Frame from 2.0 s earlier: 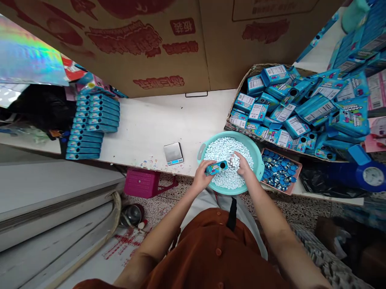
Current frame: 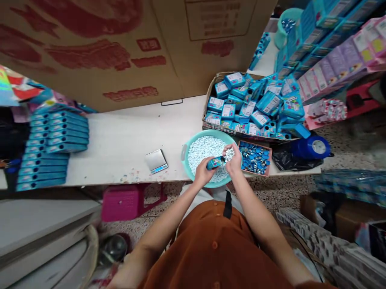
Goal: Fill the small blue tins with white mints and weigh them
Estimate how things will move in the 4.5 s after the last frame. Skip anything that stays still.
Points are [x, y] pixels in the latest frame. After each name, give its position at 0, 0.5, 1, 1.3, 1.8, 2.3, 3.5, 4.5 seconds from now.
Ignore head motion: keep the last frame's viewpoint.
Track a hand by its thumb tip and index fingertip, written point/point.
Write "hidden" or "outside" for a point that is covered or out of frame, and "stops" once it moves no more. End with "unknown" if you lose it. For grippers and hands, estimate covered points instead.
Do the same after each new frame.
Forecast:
small blue tin: [216, 163] [217, 163] [217, 159] [216, 159] [216, 159] [213, 163] [200, 164] [212, 163]
handful of white mints: [229, 154] [228, 154] [225, 153] [224, 152] [220, 153] hidden hidden hidden
handful of white mints: hidden hidden hidden hidden hidden hidden [214, 159] [225, 153]
left hand: [218, 168]/[216, 158] [218, 167]/[217, 157] [217, 164]/[217, 154] [218, 163]/[216, 153] [219, 162]/[216, 153] [214, 166]/[211, 158] [204, 166]/[199, 159] [210, 168]/[212, 158]
right hand: [233, 144]/[230, 149] [235, 143]/[228, 150] [232, 142]/[225, 149] [232, 142]/[223, 149] [232, 140]/[221, 148] [234, 144]/[226, 149] [214, 148]/[213, 154] [235, 141]/[226, 149]

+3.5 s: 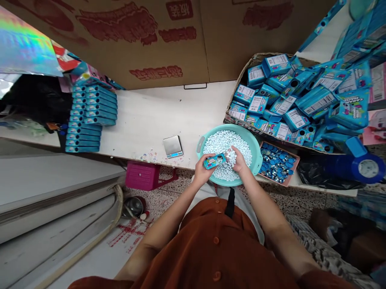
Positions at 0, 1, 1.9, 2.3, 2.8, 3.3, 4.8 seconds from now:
small blue tin: [215, 161] [228, 163] [230, 164] [230, 162] [219, 159] [165, 148] [165, 146]
handful of white mints: [230, 157] [246, 158] [252, 158] [256, 161] [254, 162] [248, 163] [242, 163]
left hand: [219, 165]/[214, 156] [225, 168]/[229, 158] [231, 167]/[231, 158] [235, 166]/[232, 157] [224, 164]/[218, 155] [170, 150]/[162, 146] [168, 158]/[156, 153]
right hand: [232, 146]/[230, 152] [262, 147]/[248, 153] [258, 148]/[258, 154] [261, 152]/[260, 155] [258, 155]/[257, 156] [250, 156]/[250, 157] [244, 157]/[244, 157]

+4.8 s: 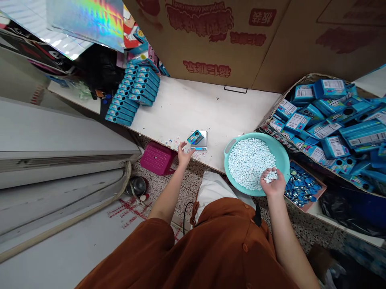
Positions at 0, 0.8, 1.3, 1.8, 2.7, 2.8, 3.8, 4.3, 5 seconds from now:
small blue tin: [195, 138] [246, 172] [264, 183] [270, 183] [268, 184] [264, 176] [204, 151] [195, 136] [194, 136]
handful of white mints: [271, 176] [276, 170] [288, 185] [295, 194] hidden hidden hidden hidden hidden
left hand: [194, 150]/[185, 142] [240, 177]/[245, 167] [259, 187]/[266, 177] [268, 191]/[274, 180] [268, 193]/[268, 180] [264, 187]/[261, 178] [207, 155]/[203, 149] [197, 142]/[192, 134] [194, 172]/[188, 166]
right hand: [276, 170]/[275, 170] [286, 162]/[281, 165] [308, 178]/[292, 178] [317, 184]/[297, 190] [299, 174]/[292, 180] [290, 173]/[285, 177] [270, 169]/[267, 169] [266, 169]/[262, 170] [265, 169]/[262, 169]

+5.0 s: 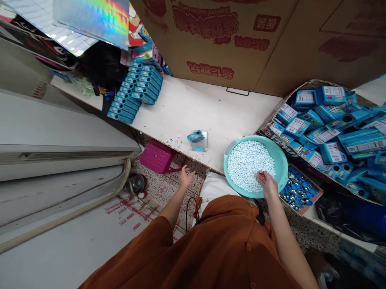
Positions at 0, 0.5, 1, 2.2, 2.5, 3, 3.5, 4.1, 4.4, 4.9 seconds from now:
small blue tin: [195, 136] [195, 136] [199, 135] [197, 142] [193, 136] [193, 136] [193, 136] [194, 138] [202, 134] [231, 156]
left hand: [194, 172]/[188, 165] [195, 167]/[189, 161] [203, 140]/[197, 134] [204, 148]/[197, 142] [198, 141]/[192, 136] [192, 161]/[184, 154] [191, 186]/[183, 180] [194, 147]/[186, 137] [200, 138]/[198, 131] [228, 161]/[233, 153]
right hand: [264, 171]/[260, 172] [269, 177]/[265, 177] [269, 179]/[265, 180] [269, 180]/[266, 180] [267, 179]/[263, 180] [263, 175]/[260, 176] [267, 174]/[262, 174] [262, 182]/[258, 181] [258, 187]/[255, 186] [262, 187]/[258, 185]

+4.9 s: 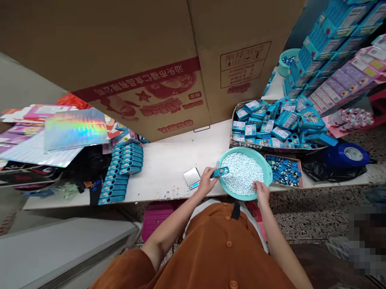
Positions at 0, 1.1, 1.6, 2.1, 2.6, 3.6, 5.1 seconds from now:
small blue tin: [220, 172] [187, 175] stops
left hand: [219, 176]/[219, 168] [188, 180]/[184, 173] [181, 192]/[173, 184] [181, 192]/[173, 185] [183, 190]/[175, 183] [181, 192]/[177, 187] [188, 178]/[184, 170]
right hand: [256, 181]/[254, 182] [243, 184]/[242, 186] [237, 185]/[236, 186] [235, 180]/[235, 181] [223, 177]/[224, 174] [221, 176]/[222, 176] [223, 180]/[224, 178]

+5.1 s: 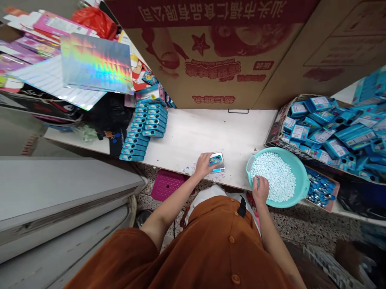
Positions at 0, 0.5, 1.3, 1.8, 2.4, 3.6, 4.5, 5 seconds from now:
small blue tin: [215, 160] [176, 147] [150, 139] stops
small blue tin: hidden hidden hidden [294, 137] [286, 136] [276, 167] [274, 174] [281, 184]
handful of white mints: hidden hidden hidden hidden hidden hidden [286, 177] [300, 185]
left hand: [217, 165]/[215, 155] [172, 150]/[175, 145] [184, 148]/[180, 142] [289, 148]/[293, 141] [280, 140]/[284, 134] [276, 162]/[265, 157] [275, 179]/[272, 169] [277, 187]/[287, 180]
right hand: [256, 180]/[256, 178] [252, 179]/[252, 177] [262, 185]/[261, 184] [280, 183]/[279, 179] [275, 170]/[281, 165] [274, 171]/[273, 171] [289, 168]/[287, 170] [315, 177]/[307, 181]

